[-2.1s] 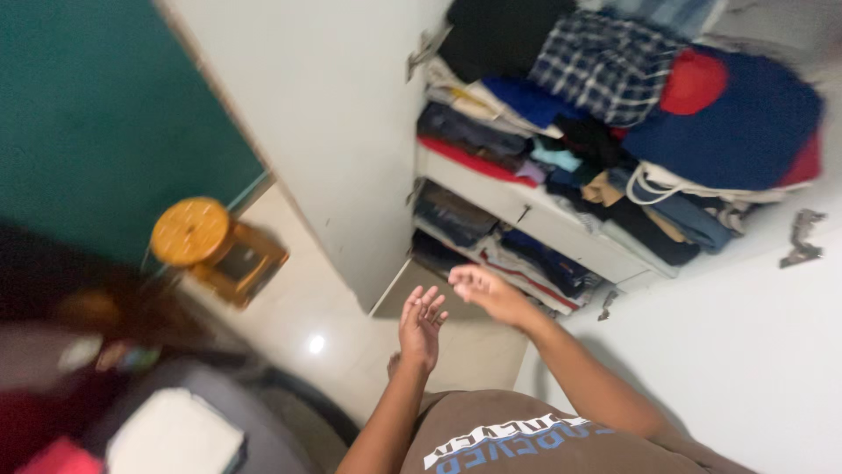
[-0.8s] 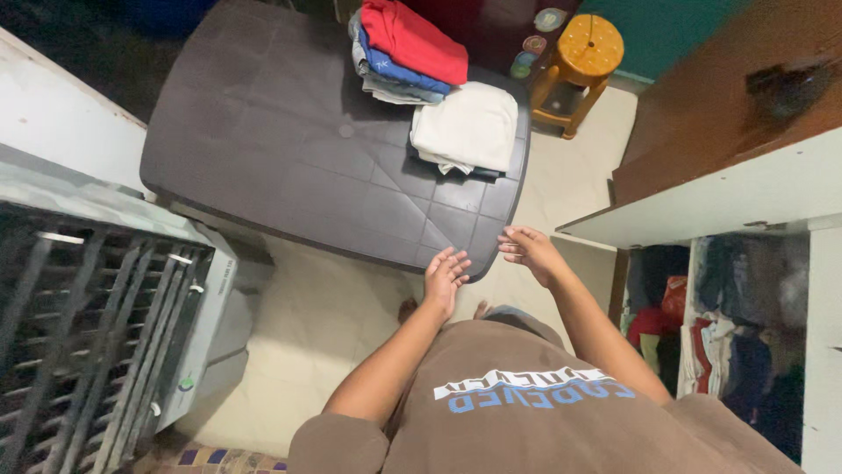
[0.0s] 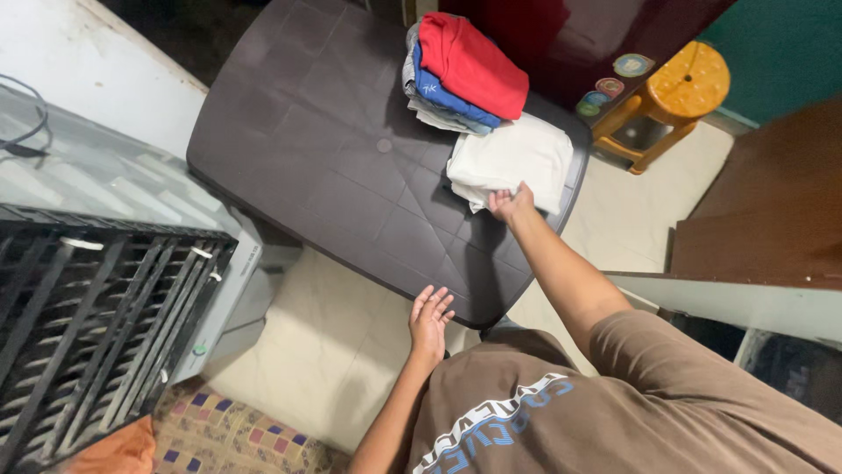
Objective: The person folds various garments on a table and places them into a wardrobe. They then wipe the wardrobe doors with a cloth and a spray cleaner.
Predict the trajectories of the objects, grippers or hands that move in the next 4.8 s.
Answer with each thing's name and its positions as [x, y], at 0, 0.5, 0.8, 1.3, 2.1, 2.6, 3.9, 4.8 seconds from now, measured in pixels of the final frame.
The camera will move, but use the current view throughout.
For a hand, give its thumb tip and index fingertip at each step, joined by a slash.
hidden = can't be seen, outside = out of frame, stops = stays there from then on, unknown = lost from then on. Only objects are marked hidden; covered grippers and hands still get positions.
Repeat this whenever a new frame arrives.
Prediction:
folded cream garment: [510, 161] [508, 171] [494, 206] [498, 253] [579, 368] [702, 449] outside outside
left hand: [432, 298]/[432, 287] [481, 238]/[483, 233] [489, 226]/[477, 221] [488, 265]/[483, 249] [584, 362]/[607, 345] outside outside outside
right hand: [525, 177]/[508, 183] [511, 192]/[507, 198] [535, 240]/[514, 240] [565, 229]/[534, 234] [642, 412]/[627, 366] outside/[717, 450] outside outside

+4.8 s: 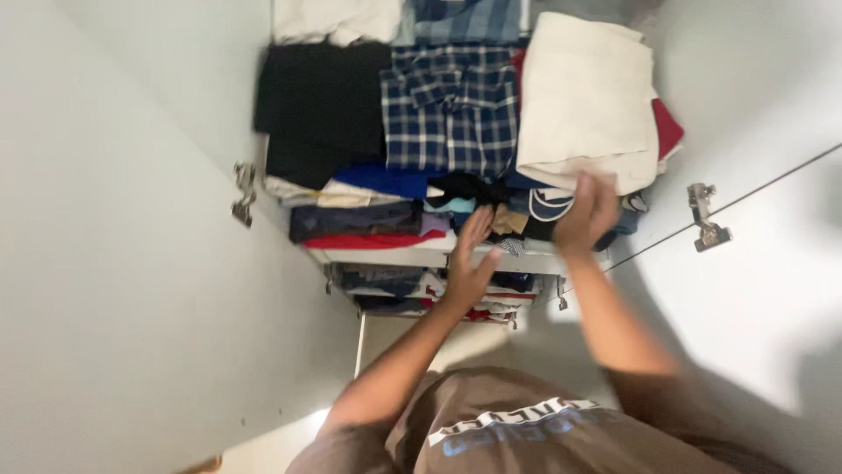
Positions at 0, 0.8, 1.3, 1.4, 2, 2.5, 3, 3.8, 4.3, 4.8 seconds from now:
left hand: [495, 251]/[478, 212] outside outside outside outside outside outside outside outside outside
right hand: [580, 185]/[576, 172] [415, 401]/[414, 415] outside outside outside outside outside outside outside outside

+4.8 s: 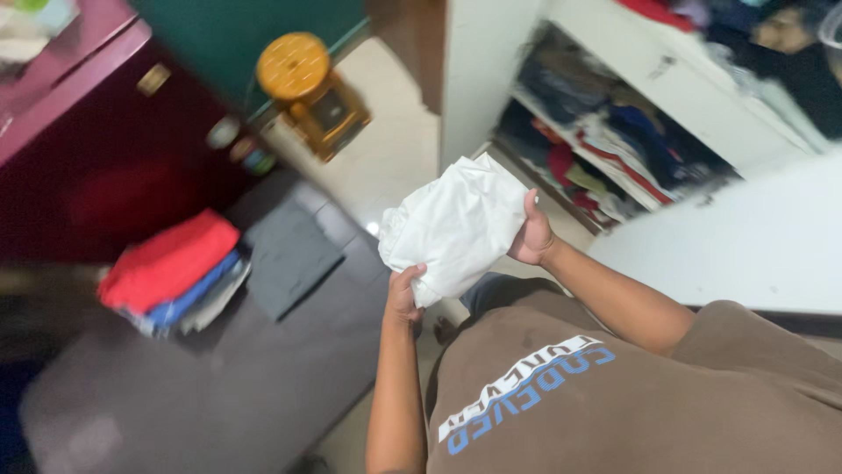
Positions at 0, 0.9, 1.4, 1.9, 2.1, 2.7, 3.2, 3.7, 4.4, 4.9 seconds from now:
folded white garment: [454, 228] [690, 103] outside outside outside outside outside outside outside hidden
left hand: [424, 268]/[422, 244] [649, 115]/[641, 104] outside/[710, 10] outside/[689, 8] outside [659, 2]/[665, 21] [647, 12]/[656, 26] [630, 42]/[638, 53] [537, 171]/[539, 171] [476, 253]/[476, 246]
right hand: [538, 190]/[477, 187] [759, 115]/[709, 102] outside outside outside outside outside [785, 21]/[757, 25] [595, 139]/[570, 154] [513, 213]/[497, 229]

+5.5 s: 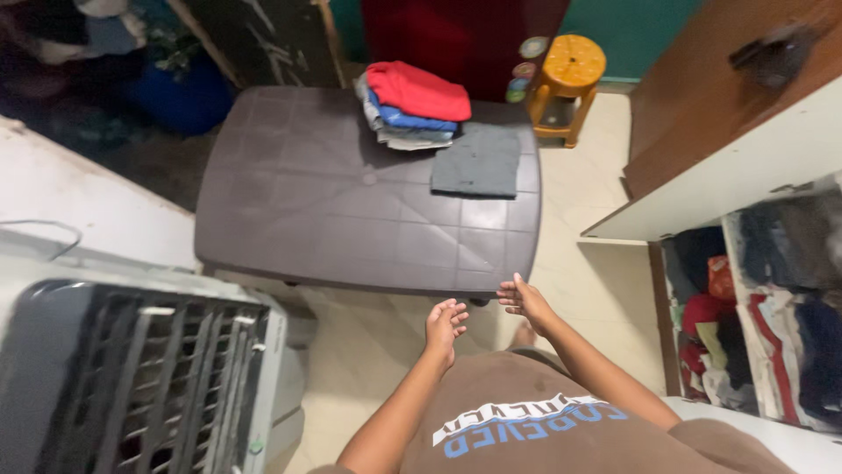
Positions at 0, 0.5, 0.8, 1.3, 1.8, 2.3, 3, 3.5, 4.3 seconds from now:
folded grey button shirt: [476, 162] [476, 162] [476, 162] [480, 175] [446, 241] [448, 239] [448, 231] [497, 251] [698, 366]
left hand: [452, 308]/[455, 301] [397, 324]/[400, 316] [372, 303]/[374, 298] [373, 270]/[378, 269] [422, 244]/[410, 254] [431, 232]/[417, 236] [418, 204]/[425, 200] [462, 213]/[481, 202] [694, 327]/[708, 302]
right hand: [518, 274]/[500, 285] [468, 240]/[453, 255] [485, 182]/[473, 203] [476, 177]/[474, 182] [436, 241]/[436, 243] [476, 233]/[501, 237] [501, 229]/[470, 232] [520, 275]/[529, 266] [736, 414]/[745, 406]

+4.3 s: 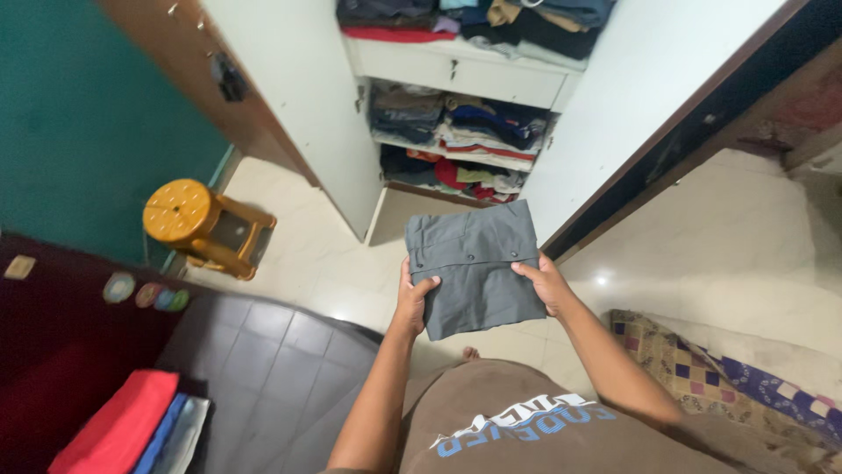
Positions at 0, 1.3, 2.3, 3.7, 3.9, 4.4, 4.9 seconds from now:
folded grey button shirt: [474, 269] outside outside hidden hidden hidden hidden
left hand: [436, 281]/[420, 251] outside [394, 85]/[391, 77] [426, 265]/[413, 259] [413, 305]/[400, 299] outside outside
right hand: [514, 267]/[510, 252] outside [472, 7]/[477, 12] [446, 204]/[430, 215] [412, 235]/[396, 247] [316, 438]/[314, 440] outside

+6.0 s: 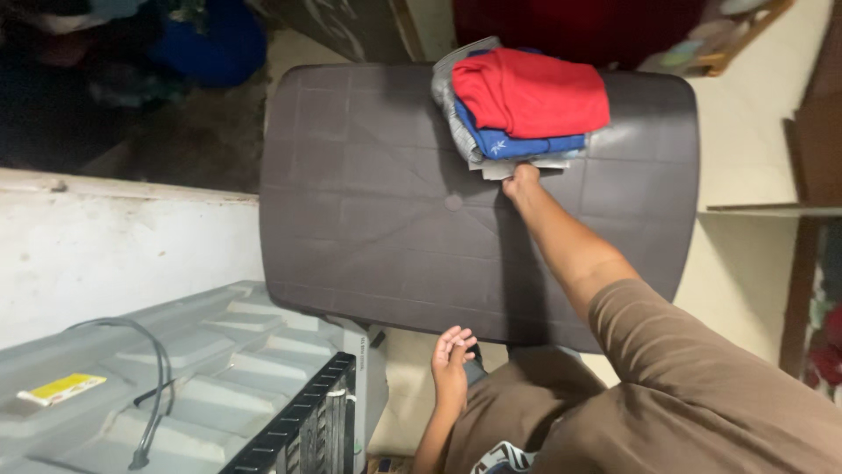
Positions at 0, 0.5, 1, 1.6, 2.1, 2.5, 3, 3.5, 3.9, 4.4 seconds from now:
folded red garment: [530, 93] [534, 208] [528, 280] [546, 316] [539, 309] [559, 329] [678, 460] outside outside outside
stack of folded blue and grey clothes: [516, 142] [505, 234] [497, 272] [490, 228] [490, 228] [490, 228] [490, 228] [490, 228] [490, 228] hidden
left hand: [461, 341]/[460, 328] [446, 326]/[448, 313] [477, 317]/[477, 312] [515, 284]/[512, 259] [506, 296]/[498, 277] [511, 322]/[517, 310] [588, 397]/[588, 329] outside/[744, 444] outside outside
right hand: [522, 146]/[513, 138] [526, 244]/[519, 234] [509, 311]/[501, 309] [584, 359]/[578, 359] [553, 311]/[539, 308] [571, 322]/[563, 308] outside/[710, 473] outside outside outside

